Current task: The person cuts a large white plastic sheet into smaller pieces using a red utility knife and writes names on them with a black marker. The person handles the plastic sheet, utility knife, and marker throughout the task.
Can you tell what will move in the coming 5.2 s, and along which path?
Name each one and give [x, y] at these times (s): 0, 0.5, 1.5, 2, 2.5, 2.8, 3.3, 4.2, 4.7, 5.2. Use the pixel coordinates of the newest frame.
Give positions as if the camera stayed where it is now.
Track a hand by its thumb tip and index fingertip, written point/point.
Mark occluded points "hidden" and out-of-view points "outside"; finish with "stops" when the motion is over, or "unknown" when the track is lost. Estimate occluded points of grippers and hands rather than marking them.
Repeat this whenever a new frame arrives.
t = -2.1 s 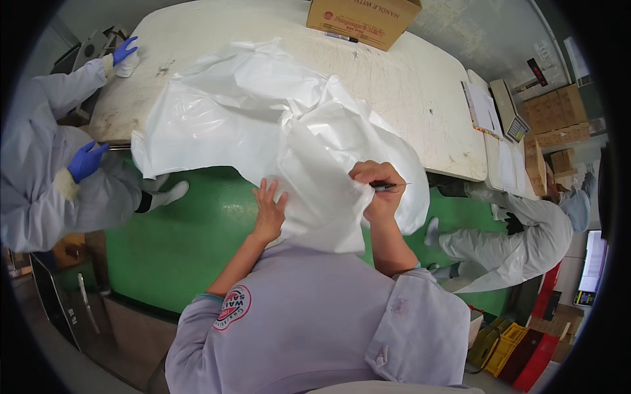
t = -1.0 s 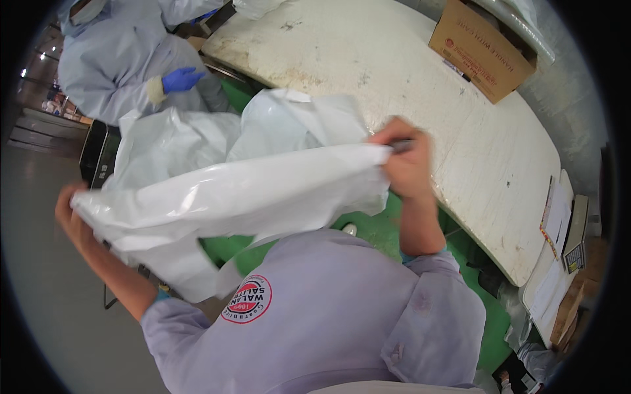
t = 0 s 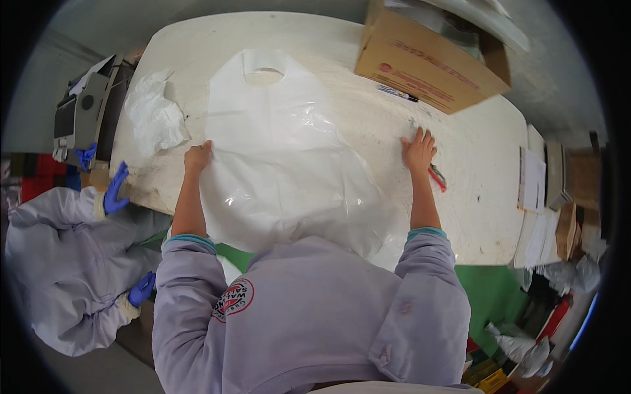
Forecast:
white plastic apron: [286, 163] [279, 161] [262, 169] [201, 167] stops
black marker: [398, 94] [389, 99] [334, 178] [204, 203] [295, 89] [237, 147] [195, 178] [198, 191] [206, 183] [216, 170]
left hand: [209, 140]/[202, 152] [204, 171]/[196, 176] [192, 152]/[181, 138] [248, 206]/[244, 219] [204, 198]/[202, 202] [208, 196]/[199, 192] [206, 200]/[197, 193] stops
right hand: [409, 138]/[421, 128] [388, 102]/[387, 95] [350, 152]/[347, 160] [251, 164]/[249, 184] [349, 75]/[339, 76] [259, 137]/[263, 135] [212, 173]/[218, 169] [213, 188]/[221, 184] [222, 176]/[230, 174] [230, 165]/[238, 165]

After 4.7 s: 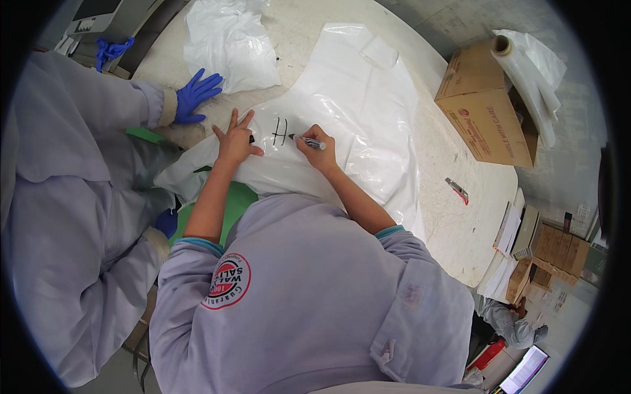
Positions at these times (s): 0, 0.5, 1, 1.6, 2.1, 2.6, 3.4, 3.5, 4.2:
black marker: [309, 142] [324, 133] [321, 154] [321, 153] [326, 146] [325, 147] [326, 139] [326, 141] [326, 146]
right hand: [299, 138]/[308, 139] [312, 130]/[319, 133] [309, 151]/[318, 151] [309, 150]/[317, 150] [314, 141]/[323, 145] [314, 143]/[323, 146] [315, 135]/[324, 138] [314, 137]/[323, 140] [315, 142]/[324, 144]

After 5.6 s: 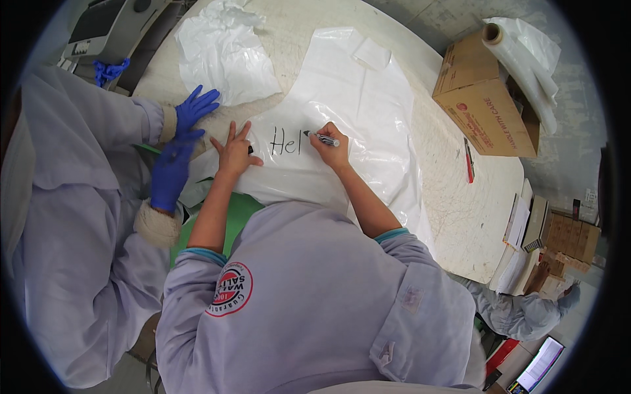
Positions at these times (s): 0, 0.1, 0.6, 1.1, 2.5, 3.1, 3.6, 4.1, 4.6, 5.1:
white plastic apron: [333, 120] [333, 120] [333, 120] [333, 120] [333, 120] [333, 120] [333, 120] [354, 154] [329, 148] [229, 219]
red utility knife: [469, 163] [469, 163] [469, 163] [469, 163] [469, 163] [469, 163] [469, 163] [469, 163] [469, 163] [449, 143]
black marker: [322, 139] [323, 143] [325, 148] [334, 147] [339, 149] [343, 149] [342, 185] [432, 179] [463, 203] [463, 203]
left hand: [259, 166]/[247, 155] [259, 165]/[246, 156] [258, 165]/[245, 157] [258, 165]/[246, 157] [258, 166]/[246, 157] [277, 155]/[259, 151] [303, 171]/[299, 166] [329, 152]/[332, 125] [270, 120]/[253, 105] [124, 243]/[123, 238]
right hand: [312, 137]/[321, 137] [312, 141]/[321, 142] [314, 146]/[322, 149] [324, 144]/[332, 147] [328, 147]/[336, 149] [332, 137]/[334, 140] [313, 161]/[314, 170] [414, 157]/[410, 163] [447, 165]/[458, 158] [444, 150]/[447, 143]

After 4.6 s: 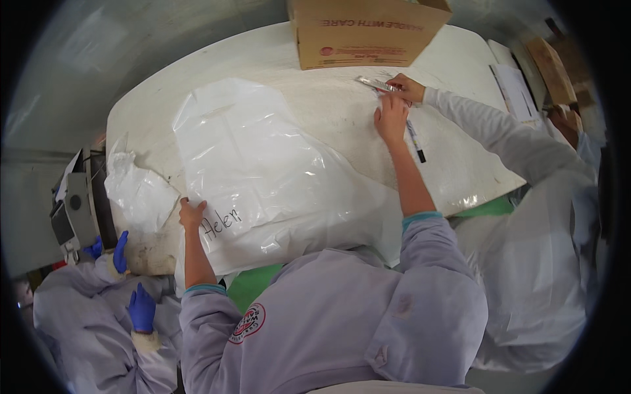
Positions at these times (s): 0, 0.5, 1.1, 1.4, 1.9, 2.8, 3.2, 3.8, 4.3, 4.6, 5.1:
white plastic apron: [271, 182] [228, 290] [215, 326] [191, 320] [145, 313] [114, 364] stops
red utility knife: [381, 86] [365, 88] [354, 98] [403, 96] [414, 120] [406, 171] [415, 159] [398, 156] [526, 139] [578, 194] [431, 176]
large white plastic sheet: outside outside outside outside outside outside outside outside hidden [170, 67] [253, 191]
left hand: [204, 203]/[188, 201] [159, 342]/[160, 339] [164, 375]/[165, 373] [157, 382]/[158, 379] [123, 365]/[122, 375] [288, 188]/[289, 179] [345, 73]/[344, 55] outside unknown
right hand: [379, 110]/[384, 95] [372, 96]/[371, 86] [358, 105]/[362, 100] [399, 104]/[406, 104] [415, 128]/[417, 126] [396, 176]/[405, 175] [407, 168]/[414, 165] [381, 156]/[382, 150] [512, 119]/[509, 121] [571, 165]/[564, 166] [416, 160]/[419, 162]

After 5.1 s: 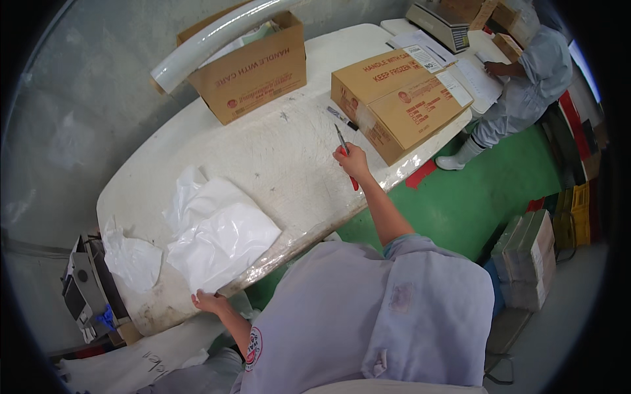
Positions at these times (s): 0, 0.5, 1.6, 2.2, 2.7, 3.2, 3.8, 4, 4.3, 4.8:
red utility knife: [346, 156] [302, 170] [321, 70] outside outside outside [268, 175] [282, 226] [283, 221] [265, 260]
large white plastic sheet: [219, 234] [258, 189] [260, 161] [173, 147] [177, 140] [94, 216] [238, 218] [244, 218] [244, 218] [249, 213]
left hand: [198, 288]/[191, 291] [298, 250]/[298, 246] [220, 212]/[211, 210] [40, 189]/[38, 181] [25, 182]/[22, 177] unknown
right hand: [335, 152]/[341, 153] [293, 176]/[297, 172] [289, 80]/[304, 77] outside outside outside [274, 184]/[272, 178] [286, 235]/[284, 222] [287, 233]/[287, 220] [244, 274]/[260, 263]

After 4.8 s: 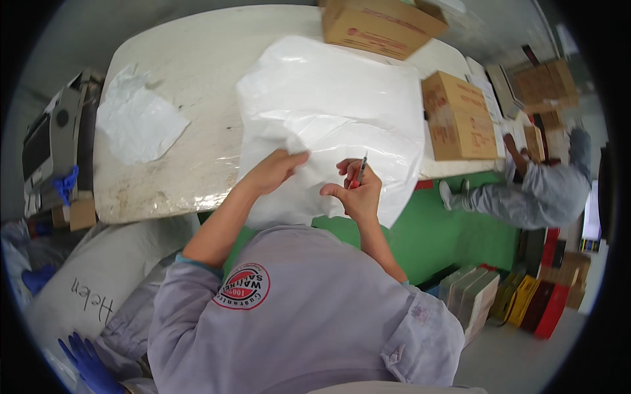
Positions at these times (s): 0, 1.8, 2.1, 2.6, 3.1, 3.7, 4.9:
red utility knife: [358, 176] [513, 96] [452, 136] hidden hidden [332, 109] [329, 79]
large white plastic sheet: [330, 128] outside [255, 60] [282, 109] [252, 108] [252, 108] [258, 120]
crumpled white plastic scrap: [138, 118] [138, 118] [138, 118] [138, 118] [138, 118] [125, 290] [113, 299]
right hand: [322, 182]/[346, 178] [532, 91]/[532, 85] [441, 128]/[446, 121] [444, 139]/[449, 130] [376, 102]/[371, 90] [342, 115]/[340, 106] [338, 89]/[336, 84]

